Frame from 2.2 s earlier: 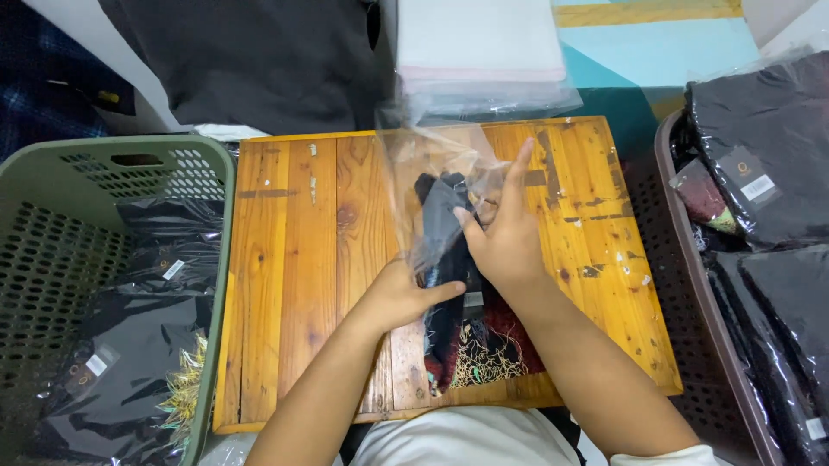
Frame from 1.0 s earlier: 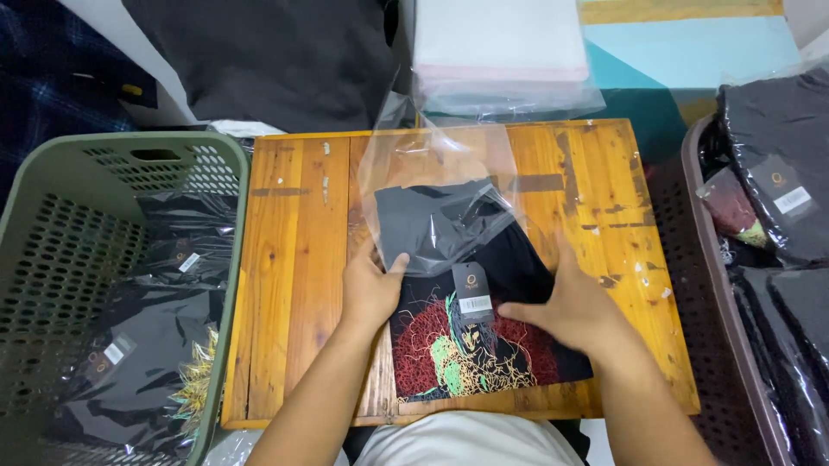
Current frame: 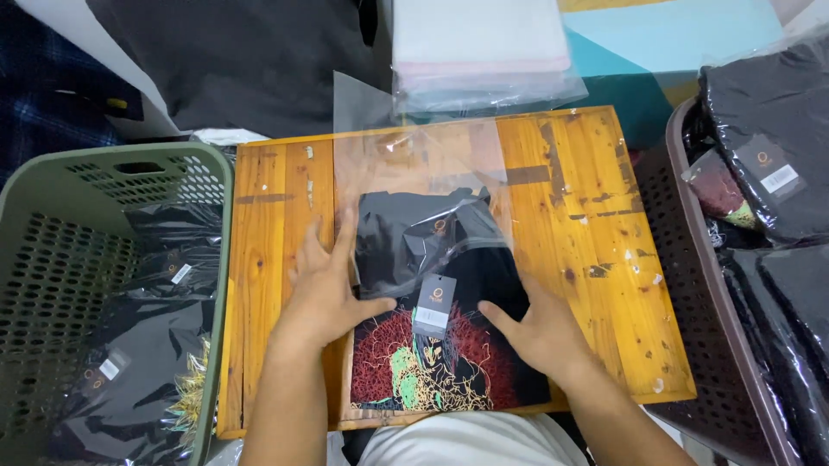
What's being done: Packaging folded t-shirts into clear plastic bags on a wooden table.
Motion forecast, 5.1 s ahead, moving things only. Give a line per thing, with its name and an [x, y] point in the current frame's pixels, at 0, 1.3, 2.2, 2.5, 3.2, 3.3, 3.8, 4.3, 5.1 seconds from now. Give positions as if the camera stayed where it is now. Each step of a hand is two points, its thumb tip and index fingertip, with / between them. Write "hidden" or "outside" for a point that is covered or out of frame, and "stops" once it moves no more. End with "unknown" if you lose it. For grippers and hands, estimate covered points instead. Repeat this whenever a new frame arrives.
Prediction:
clear plastic bag: [422, 192] [431, 189] [419, 192] [415, 194] [419, 196] [419, 196] [420, 198] [428, 194] [439, 230]
left hand: [394, 310]/[363, 211] [369, 200]/[362, 212] [331, 194]/[378, 187] [358, 222]/[376, 213] [348, 232]/[361, 226] [342, 233]/[351, 228] [355, 242]/[357, 226] [353, 232]/[356, 209] [369, 278]/[346, 252]
right hand: [480, 300]/[511, 271] [407, 263]/[424, 210] [404, 205]/[418, 193] [392, 216]/[410, 190] [429, 263]/[475, 218] [430, 293]/[461, 244] [503, 195]/[515, 192] [499, 201]/[506, 198] [515, 274]/[536, 242]

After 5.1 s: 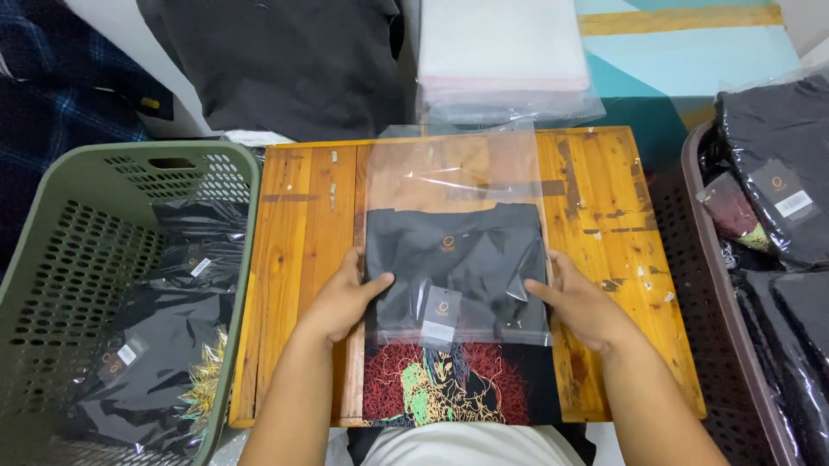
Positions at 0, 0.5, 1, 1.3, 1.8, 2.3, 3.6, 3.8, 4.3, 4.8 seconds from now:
folded black t-shirt with colorful print: [457, 311] [461, 298] [458, 321] [462, 297] [464, 318] [463, 318] [465, 321] [469, 305] [469, 332] [457, 248]
clear plastic bag: [456, 233] [457, 237] [454, 258] [458, 238] [461, 255] [457, 265] [461, 289] [466, 273] [468, 308] [457, 232]
left hand: [387, 276]/[364, 250] [391, 315]/[362, 253] [387, 341]/[366, 308] [390, 311]/[373, 285] [393, 348]/[385, 319] [385, 357]/[383, 330] [396, 342]/[380, 306] [396, 328]/[371, 290] [392, 362]/[372, 326] [400, 336]/[362, 257]
right hand: [529, 280]/[550, 251] [527, 302]/[551, 248] [534, 324]/[551, 283] [529, 306]/[551, 260] [539, 330]/[557, 294] [553, 338]/[564, 329] [536, 331]/[552, 283] [538, 324]/[569, 277] [544, 363]/[560, 313] [531, 286]/[569, 228]

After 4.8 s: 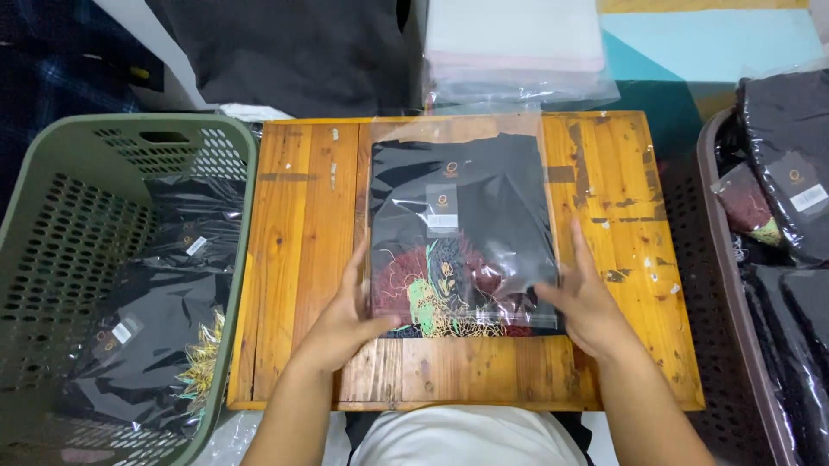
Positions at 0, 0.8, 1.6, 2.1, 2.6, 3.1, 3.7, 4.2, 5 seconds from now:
folded black t-shirt with colorful print: [462, 237] [465, 213] [462, 207] [462, 203] [464, 209] [440, 222] [436, 231] [439, 224] [438, 211]
clear plastic bag: [462, 220] [464, 198] [462, 195] [462, 194] [462, 198] [440, 211] [436, 223] [438, 219] [438, 212]
left hand: [402, 326]/[363, 243] [414, 284]/[414, 256] [433, 292]/[452, 264] [396, 247]/[399, 247] [423, 262]/[409, 239] [382, 278]/[406, 249] [441, 297]/[432, 283] [436, 309]/[443, 301] [435, 301]/[432, 287]
right hand: [537, 278]/[578, 219] [483, 344]/[476, 335] [445, 288]/[439, 245] [469, 288]/[456, 248] [479, 297]/[444, 252] [475, 286]/[440, 247] [456, 300]/[420, 263] [455, 317]/[416, 264] [440, 294]/[416, 239]

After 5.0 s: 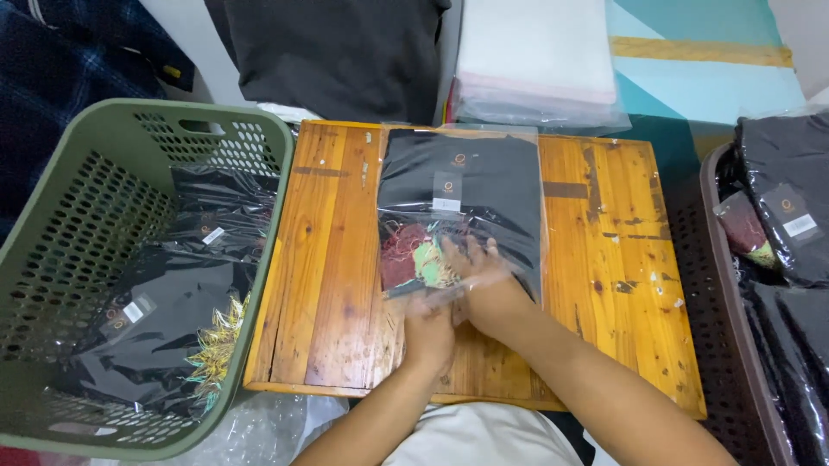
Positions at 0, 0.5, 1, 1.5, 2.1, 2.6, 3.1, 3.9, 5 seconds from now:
folded black t-shirt with colorful print: [461, 212] [459, 214] [458, 210] [459, 212] [461, 213] [460, 215] [479, 252] [455, 284] [484, 281]
clear plastic bag: [461, 214] [459, 218] [458, 219] [459, 223] [461, 226] [461, 230] [491, 265] [471, 281] [492, 278]
left hand: [452, 298]/[449, 285] [447, 294]/[443, 288] [449, 298]/[446, 282] [450, 301]/[450, 287] [450, 306]/[445, 290] [391, 282]/[390, 249] [431, 256]/[431, 231] [459, 231]/[456, 206] [554, 207]/[562, 199]
right hand: [458, 291]/[439, 236] [440, 273]/[456, 235] [433, 252]/[451, 219] [420, 255]/[438, 221] [427, 260]/[440, 223] [473, 339]/[459, 296] [523, 353]/[514, 316] [594, 299]/[608, 301] [566, 220]/[577, 194]

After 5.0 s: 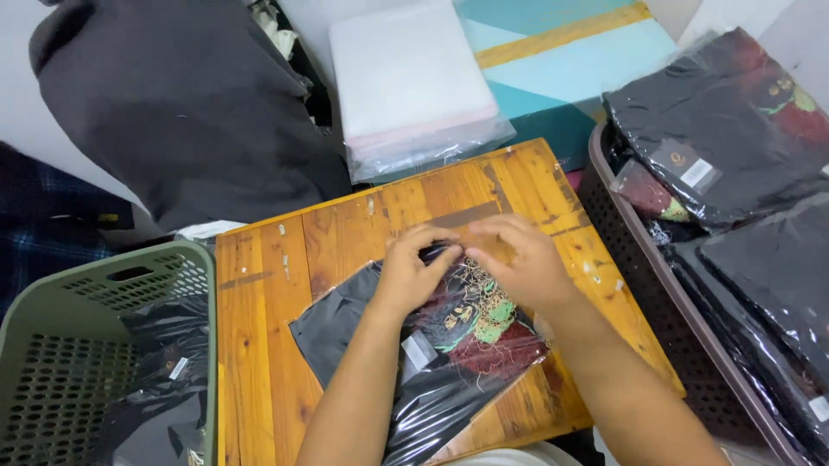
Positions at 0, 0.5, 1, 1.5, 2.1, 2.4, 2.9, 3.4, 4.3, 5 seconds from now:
folded black t-shirt with colorful print: [414, 343] [401, 343] [402, 348] [401, 352] [404, 346] [411, 345] [424, 326] [445, 331] [443, 327] [425, 336]
clear plastic bag: [421, 337] [406, 339] [407, 344] [405, 348] [409, 342] [418, 339] [431, 321] [453, 326] [450, 321] [434, 330]
left hand: [457, 246]/[461, 236] [458, 250]/[460, 246] [457, 252]/[456, 249] [459, 252]/[460, 255] [425, 223]/[424, 225] [420, 208]/[423, 208] [501, 292]/[514, 276] [571, 341]/[582, 334] [481, 287]/[489, 277] [482, 234]/[486, 203]
right hand: [471, 254]/[471, 228] [467, 258]/[465, 254] [463, 263]/[464, 253] [472, 264]/[472, 259] [516, 317]/[518, 320] [530, 321]/[530, 305] [537, 324]/[537, 323] [544, 330]/[539, 294] [518, 324]/[579, 253] [598, 277]/[618, 238]

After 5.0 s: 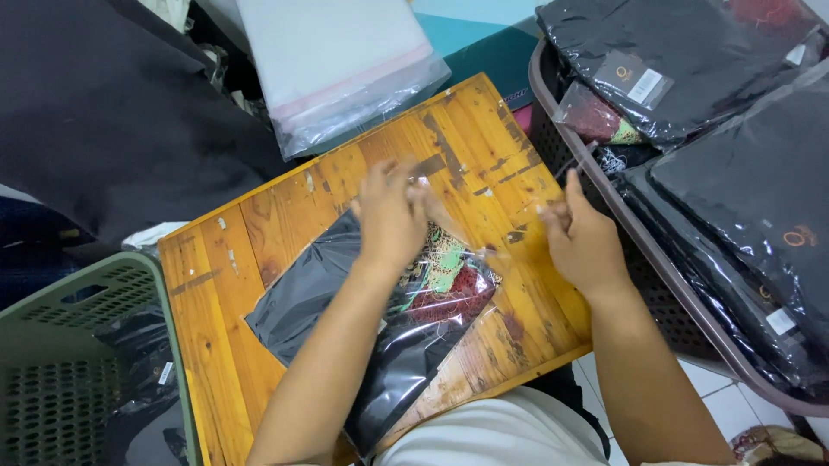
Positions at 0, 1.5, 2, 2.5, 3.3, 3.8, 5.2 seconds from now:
folded black t-shirt with colorful print: [376, 313] [378, 305] [384, 300] [361, 246] [316, 247] [365, 279] [364, 273]
clear plastic bag: [383, 306] [391, 294] [396, 289] [371, 236] [318, 262] [373, 290] [373, 285]
left hand: [419, 197]/[420, 161] [358, 180]/[352, 185] [349, 187]/[352, 188] [291, 157]/[298, 162] [128, 301]/[133, 296] [315, 387]/[316, 359] [380, 411]/[365, 368]
right hand: [546, 222]/[564, 176] [544, 242]/[548, 244] [537, 251]/[547, 243] [467, 265]/[501, 235] [372, 221]/[370, 189] [460, 245]/[427, 230] [417, 366]/[382, 347]

